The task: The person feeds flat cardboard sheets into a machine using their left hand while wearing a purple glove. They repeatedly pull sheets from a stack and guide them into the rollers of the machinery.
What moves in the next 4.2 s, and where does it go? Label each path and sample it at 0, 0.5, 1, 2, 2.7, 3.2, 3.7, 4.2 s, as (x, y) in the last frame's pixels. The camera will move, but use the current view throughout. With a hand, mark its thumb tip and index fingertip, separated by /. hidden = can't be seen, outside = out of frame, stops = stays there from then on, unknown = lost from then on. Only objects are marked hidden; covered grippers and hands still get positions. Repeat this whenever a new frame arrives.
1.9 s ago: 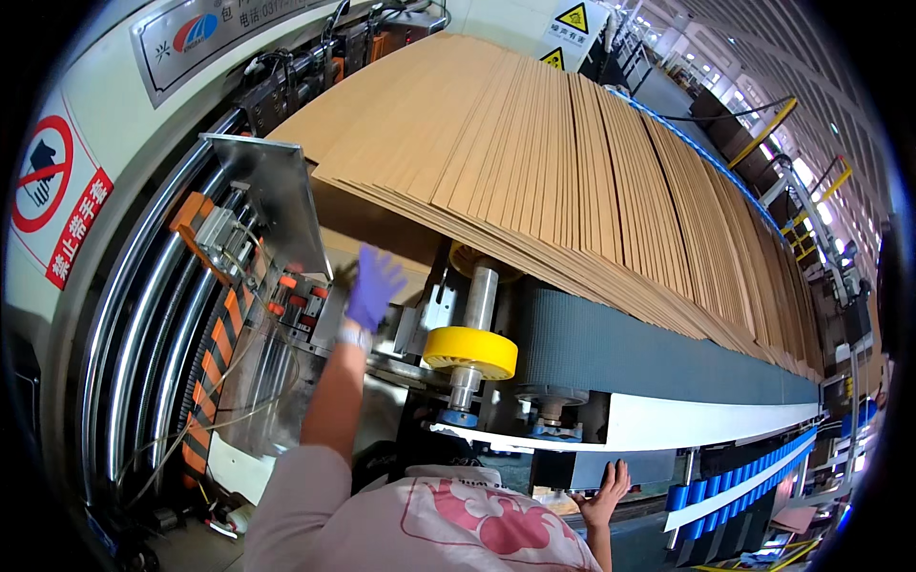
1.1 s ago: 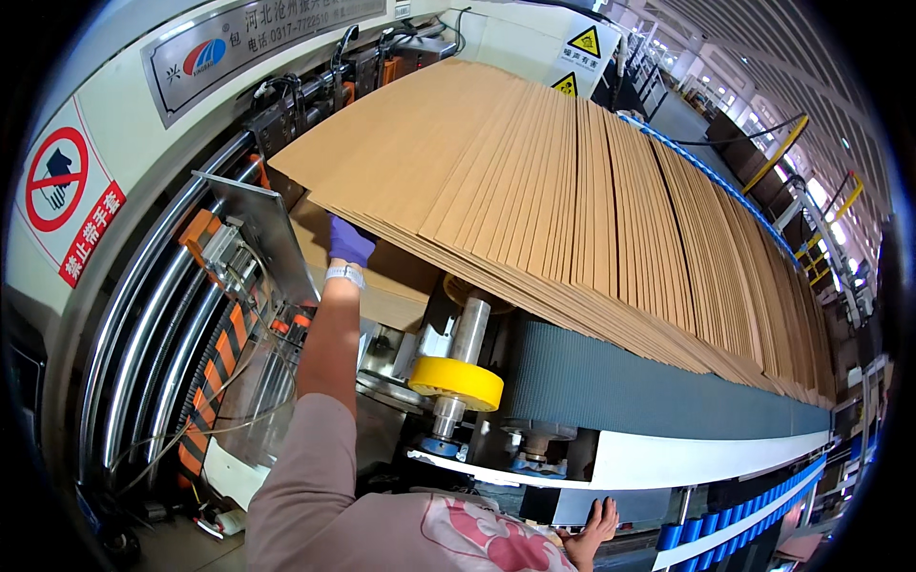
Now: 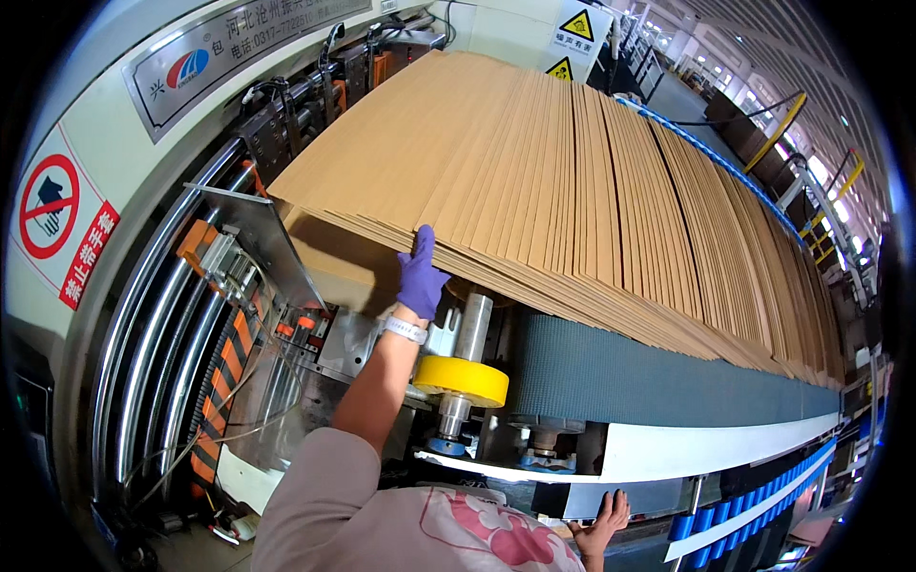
fanned stack of brown cardboard sheets: (418, 146) (397, 144) (392, 139) (395, 156) stops
small pile of brown cardboard sheets: (355, 266) (355, 266) (355, 266) (355, 266) (355, 266) (372, 243) (380, 251) (374, 252)
left hand: (445, 248)/(425, 228) (397, 218)/(391, 221) (348, 206)/(375, 205) (373, 409)/(375, 422) (384, 369)/(396, 384) (367, 279)/(383, 272) (377, 275)/(393, 268) (370, 248)/(381, 244)

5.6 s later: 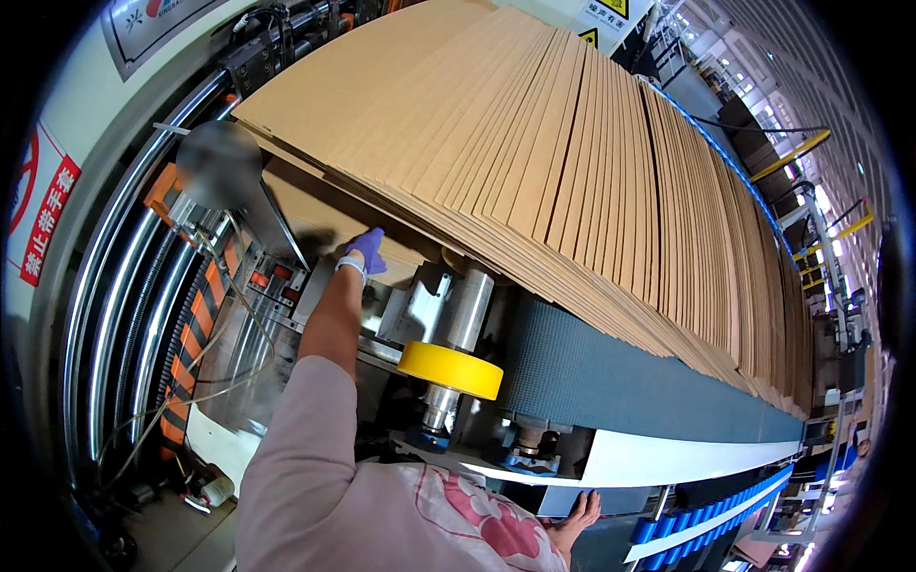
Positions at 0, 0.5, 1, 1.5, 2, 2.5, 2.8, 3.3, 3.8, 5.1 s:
fanned stack of brown cardboard sheets: (401, 94) (386, 92) (421, 89) (389, 79) (381, 105) (381, 105) (381, 105) (381, 105) (381, 105) (448, 94)
small pile of brown cardboard sheets: (343, 223) (349, 253) (349, 253) (349, 253) (358, 237) (352, 236) (352, 236) (346, 230) (345, 236) (322, 371)
left hand: (382, 227)/(380, 237) (329, 145)/(359, 136) (360, 170)/(371, 170) (333, 167)/(340, 167) (298, 207)/(342, 210) (352, 365)/(355, 382) (340, 364)/(340, 377) (364, 233)/(380, 249) (369, 243)/(392, 265) (366, 159)/(375, 158)

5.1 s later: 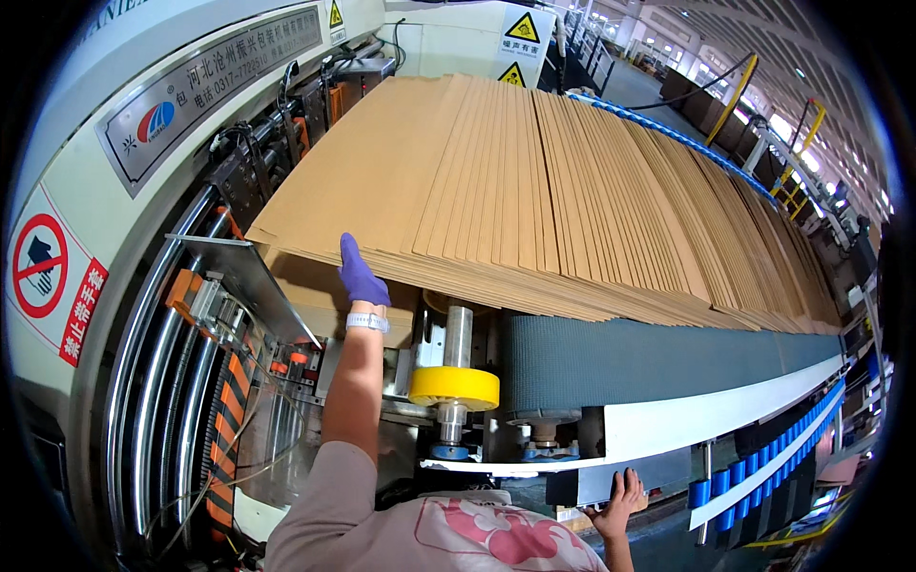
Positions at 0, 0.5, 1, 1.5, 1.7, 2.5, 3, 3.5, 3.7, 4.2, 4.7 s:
fanned stack of brown cardboard sheets: (384, 169) (378, 169) (345, 173) (340, 173) (341, 174) (342, 188) stops
small pile of brown cardboard sheets: (326, 293) (326, 293) (326, 293) (326, 293) (326, 293) (321, 295) (341, 296) (343, 282) (337, 277) (348, 268) (320, 247)
left hand: (344, 236)/(352, 235) (339, 240)/(348, 237) (291, 230)/(303, 249) (327, 231)/(333, 253) (326, 236)/(334, 240) (345, 274)/(358, 269) (340, 301)/(362, 297) (350, 308)/(370, 293) (347, 314)/(365, 289) (345, 316)/(363, 299) (333, 288)/(352, 276)

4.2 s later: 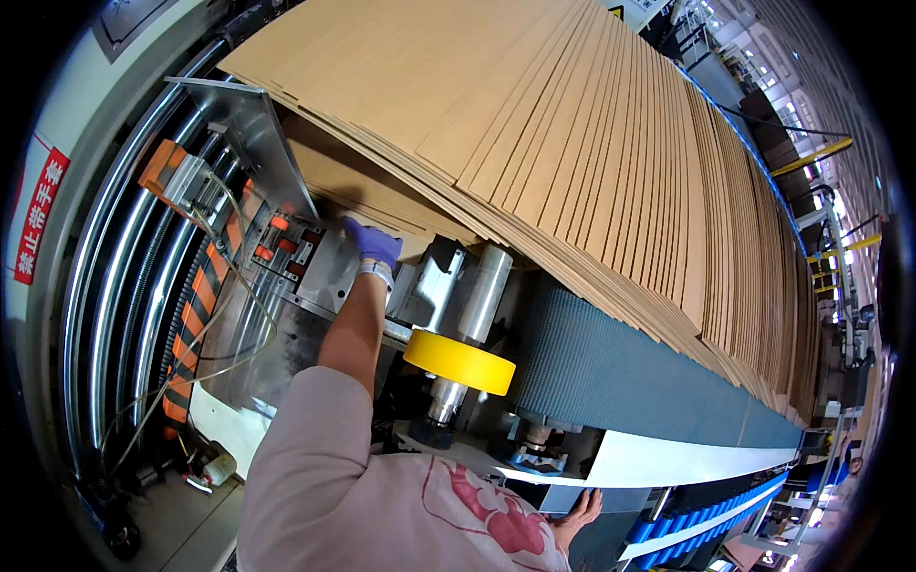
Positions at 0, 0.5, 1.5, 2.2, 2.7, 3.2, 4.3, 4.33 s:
fanned stack of brown cardboard sheets: (394, 69) (394, 69) (394, 69) (394, 69) (394, 69) (394, 69) (446, 52) (451, 54)
small pile of brown cardboard sheets: (365, 197) (306, 216) (329, 204) (312, 290) stops
left hand: (347, 216)/(374, 199) (341, 184)/(369, 172) (403, 230)/(393, 217) (351, 348)/(347, 349) (375, 359)/(372, 359) (362, 215)/(370, 203) (394, 145)/(396, 144) (398, 145)/(399, 147)

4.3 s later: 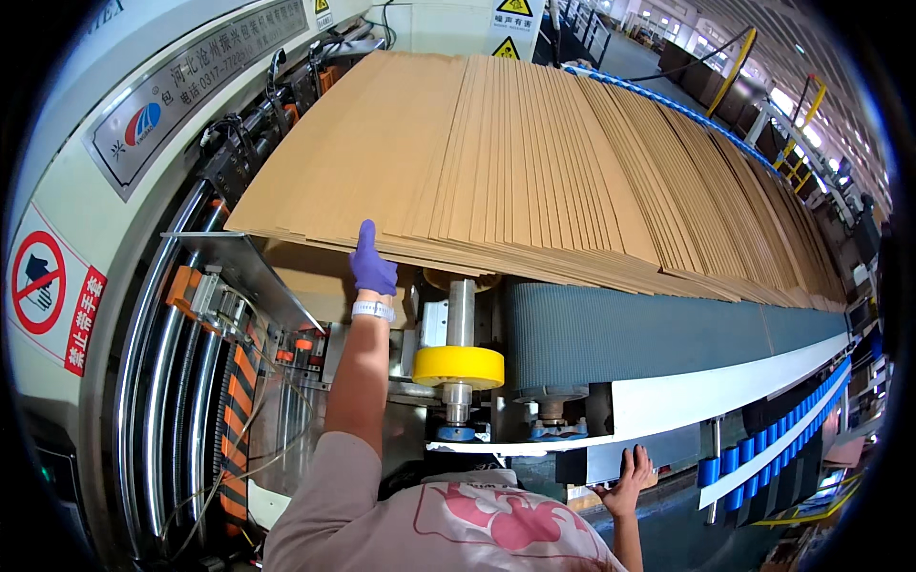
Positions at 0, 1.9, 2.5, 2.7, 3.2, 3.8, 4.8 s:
fanned stack of brown cardboard sheets: (375, 147) (383, 151) (349, 149) (347, 157) (347, 164) stops
small pile of brown cardboard sheets: (326, 283) (326, 283) (326, 283) (326, 283) (326, 283) (326, 283) (332, 259)
left hand: (366, 225)/(369, 228) (372, 220)/(370, 223) (327, 226)/(333, 232) (316, 245)/(344, 250) (381, 415)/(390, 428) (387, 412)/(393, 422) (342, 281)/(372, 277)

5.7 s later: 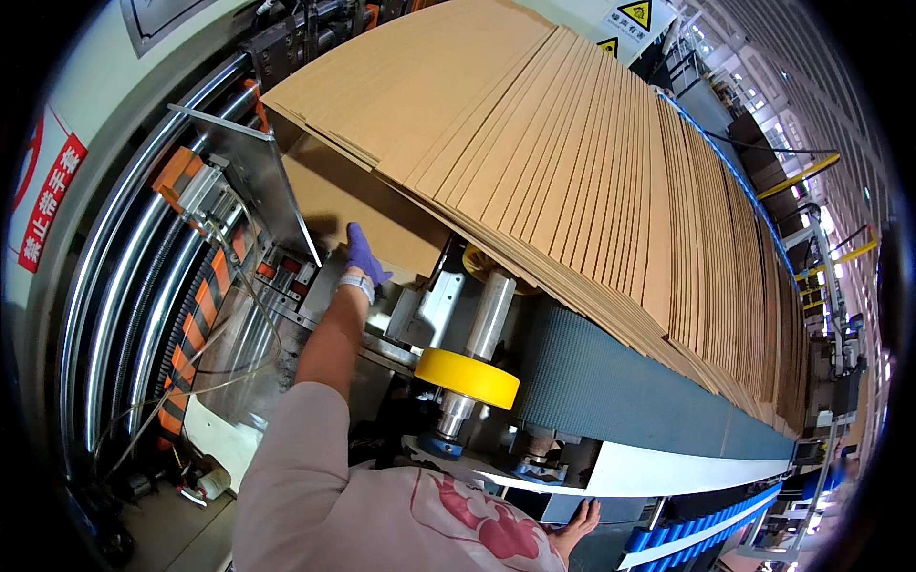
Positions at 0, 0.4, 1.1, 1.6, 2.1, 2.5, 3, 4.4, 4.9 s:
fanned stack of brown cardboard sheets: (415, 89) (415, 89) (445, 82) (468, 80) (448, 76) (436, 105) (436, 105) (436, 105) (446, 98)
small pile of brown cardboard sheets: (365, 220) (352, 219) (373, 255) (373, 255) (373, 255) (373, 255) (373, 255) (353, 226) (342, 217)
left hand: (348, 221)/(368, 233) (358, 210)/(374, 230) (391, 149)/(408, 145) (361, 146)/(390, 139) (328, 163)/(360, 143) (317, 220)/(345, 217) (331, 377)/(335, 393) (379, 227)/(392, 257) (374, 170)/(405, 161)

